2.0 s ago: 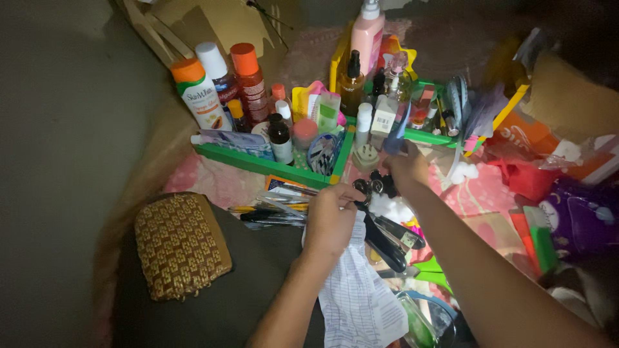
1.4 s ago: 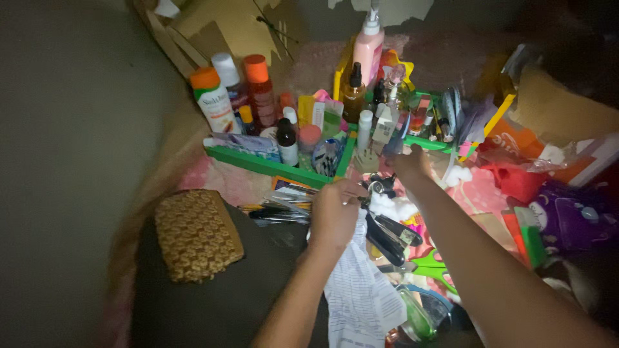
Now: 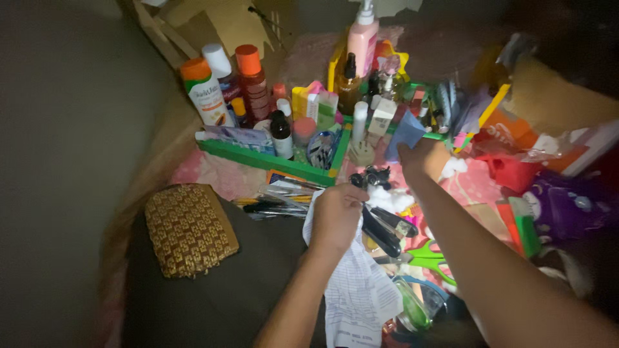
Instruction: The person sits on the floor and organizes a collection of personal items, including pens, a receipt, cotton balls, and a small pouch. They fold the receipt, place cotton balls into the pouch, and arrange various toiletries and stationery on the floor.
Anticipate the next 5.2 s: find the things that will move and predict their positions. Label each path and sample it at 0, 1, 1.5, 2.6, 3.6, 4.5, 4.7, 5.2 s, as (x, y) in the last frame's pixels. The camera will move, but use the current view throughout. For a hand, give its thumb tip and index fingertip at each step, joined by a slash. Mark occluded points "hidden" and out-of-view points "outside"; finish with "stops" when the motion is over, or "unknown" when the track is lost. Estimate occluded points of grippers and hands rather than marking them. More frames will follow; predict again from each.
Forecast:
light blue packet: (405, 134) (396, 122) (399, 130) stops
white cotton wad: (390, 200) (390, 200) (390, 200) (358, 221) (358, 235) (365, 227) (363, 226) (362, 232)
left hand: (354, 204)/(365, 197) (360, 197)/(371, 188) (354, 200)/(365, 190) (365, 227)/(364, 216) (356, 243)/(364, 228) (358, 234)/(361, 227) (362, 233)/(364, 232) (359, 242)/(359, 232)
right hand: (399, 145)/(412, 153) (376, 143)/(397, 142) (387, 174)/(390, 167) (407, 225)/(398, 213) (420, 220)/(421, 205) (409, 210)/(411, 194) (408, 222)/(401, 212) (404, 243)/(397, 234)

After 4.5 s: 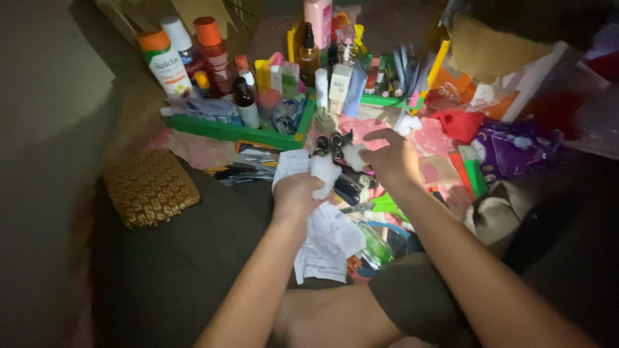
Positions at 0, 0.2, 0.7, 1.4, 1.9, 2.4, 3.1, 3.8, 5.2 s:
white cotton wad: (325, 173) (322, 170) (322, 177) (310, 179) (288, 167) (298, 170) (322, 170) (329, 163) (320, 172)
left hand: (319, 181)/(322, 177) (323, 178)/(325, 178) (322, 189)/(322, 182) (304, 183)/(306, 181) (293, 173)/(289, 178) (301, 181)/(297, 179) (319, 172)/(315, 171) (317, 170)/(319, 174) (320, 171)/(317, 164)
right hand: (365, 157)/(366, 144) (363, 167)/(358, 160) (363, 190)/(357, 183) (325, 196)/(321, 167) (335, 170)/(334, 163) (332, 211)/(324, 201) (325, 172)/(325, 183) (342, 160)/(337, 159) (335, 162)/(327, 164)

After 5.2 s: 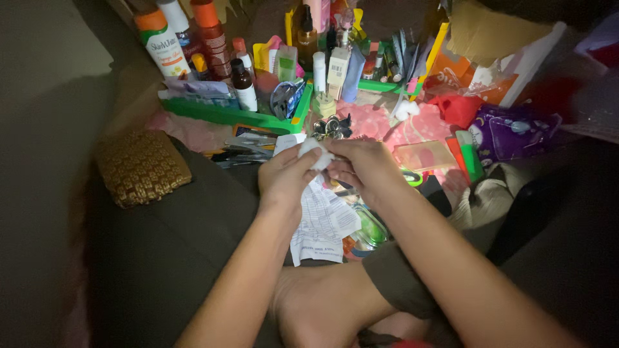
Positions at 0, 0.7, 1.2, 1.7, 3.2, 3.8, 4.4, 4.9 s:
white cotton wad: (315, 154) (316, 152) (327, 155) (315, 163) (362, 133) (329, 155) (326, 145) (319, 149)
printed paper slip with heading: (314, 210) (314, 210) (314, 210) (314, 210) (313, 201) (331, 205) (330, 210) (330, 210)
printed paper slip with pink mark: (348, 219) (348, 219) (348, 219) (348, 219) (349, 215) (370, 211) (365, 213) (365, 213)
left hand: (315, 152)/(313, 146) (312, 146)/(308, 143) (319, 156)/(317, 155) (306, 157)/(307, 157) (305, 165)/(296, 165) (314, 182)/(301, 180) (323, 152)/(316, 145) (313, 145)/(307, 141)
right hand: (330, 142)/(322, 145) (327, 142)/(316, 144) (337, 136)/(331, 131) (316, 160)/(307, 153) (376, 133)/(372, 135) (338, 148)/(341, 151) (336, 149)/(332, 142) (331, 147)/(327, 147)

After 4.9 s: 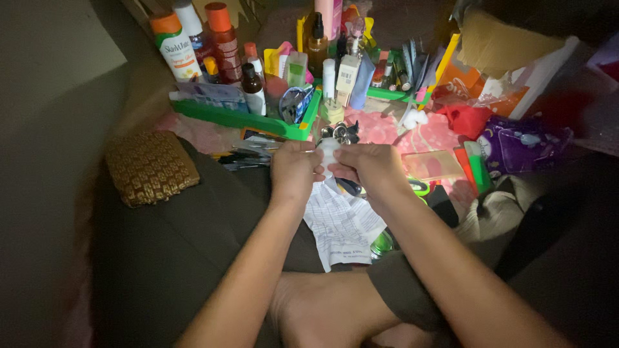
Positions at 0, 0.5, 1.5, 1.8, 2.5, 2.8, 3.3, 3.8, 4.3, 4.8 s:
white cotton wad: (328, 154) (331, 144) (354, 141) (340, 153) hidden hidden hidden hidden hidden hidden
printed paper slip with heading: (337, 215) (337, 215) (327, 206) (277, 168) (306, 184) (333, 182) (335, 207) (343, 193) (336, 193) (350, 163)
printed paper slip with pink mark: (371, 220) (371, 220) (371, 217) (313, 195) (333, 235) (370, 235) (295, 222) (306, 226) (294, 216) (290, 178)
left hand: (322, 150)/(316, 146) (321, 148)/(321, 144) (314, 180)/(302, 179) (254, 150)/(260, 136) (294, 157)/(294, 137) (318, 162)/(309, 131) (311, 143)/(287, 128) (306, 117)/(311, 124) (312, 123)/(311, 129) (270, 113)/(272, 129)
right hand: (341, 153)/(336, 153) (348, 145)/(339, 143) (365, 143)/(362, 139) (355, 149)/(352, 151) (339, 133)/(344, 153) (363, 116)/(349, 129) (332, 143)/(336, 154) (340, 125)/(330, 126) (337, 123)/(329, 126) (385, 105)/(386, 117)

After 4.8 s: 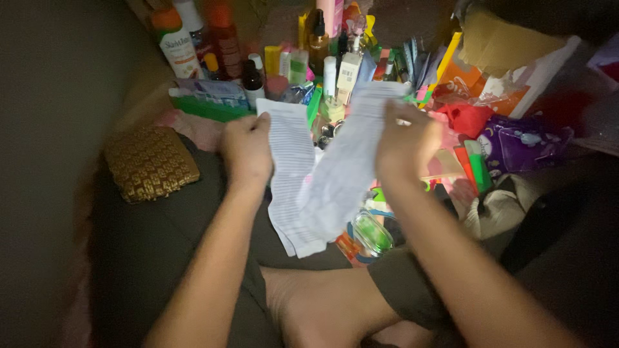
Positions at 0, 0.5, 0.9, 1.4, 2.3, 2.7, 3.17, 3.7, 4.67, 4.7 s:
printed paper slip with heading: (350, 162) (306, 159) (295, 150) (356, 133) (322, 158) (321, 151) (331, 198) (326, 199) (332, 222) (333, 221)
printed paper slip with pink mark: (289, 176) (289, 202) (301, 198) (283, 157) (300, 191) (300, 205) (289, 213) (282, 218) (290, 208) (291, 208)
left hand: (270, 111)/(273, 127) (292, 131)/(287, 128) (273, 125)/(269, 125) (246, 119)/(254, 118) (285, 131)/(312, 127) (304, 122)/(306, 127) (322, 149)/(316, 145) (321, 137)/(314, 142) (321, 144)/(307, 154) (320, 144)/(303, 155)
right hand: (385, 104)/(387, 117) (333, 131)/(331, 111) (313, 156)/(323, 123) (368, 134)/(343, 131) (319, 152)/(307, 155) (327, 160)/(318, 155) (345, 132)/(340, 130) (340, 143)/(329, 135) (339, 151)/(331, 147) (339, 150)/(332, 147)

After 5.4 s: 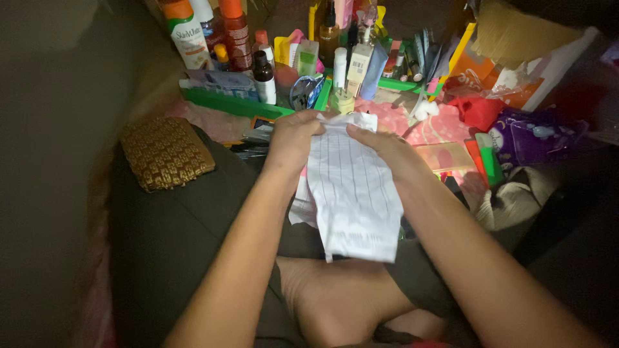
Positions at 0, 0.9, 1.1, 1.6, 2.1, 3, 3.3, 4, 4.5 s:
printed paper slip with heading: (353, 187) (341, 190) (348, 163) (340, 188) (352, 177) (341, 155) (347, 158) (341, 142) (341, 149)
printed paper slip with pink mark: (302, 201) (294, 202) (339, 213) (301, 200) (311, 199) (319, 196) (315, 184) (326, 152) (326, 155)
left hand: (320, 126)/(332, 121) (333, 128)/(327, 112) (331, 133)/(327, 119) (322, 122)/(335, 124) (332, 133)/(328, 118) (327, 142)/(326, 127) (318, 129)/(328, 127) (322, 119)/(333, 122) (328, 134)/(333, 122)
right hand: (352, 131)/(338, 135) (354, 127)/(340, 124) (353, 134)/(338, 129) (357, 129)/(346, 125) (349, 134)/(337, 129) (361, 127)/(344, 127) (350, 143)/(347, 126) (355, 134)/(349, 125) (359, 139)/(353, 129)

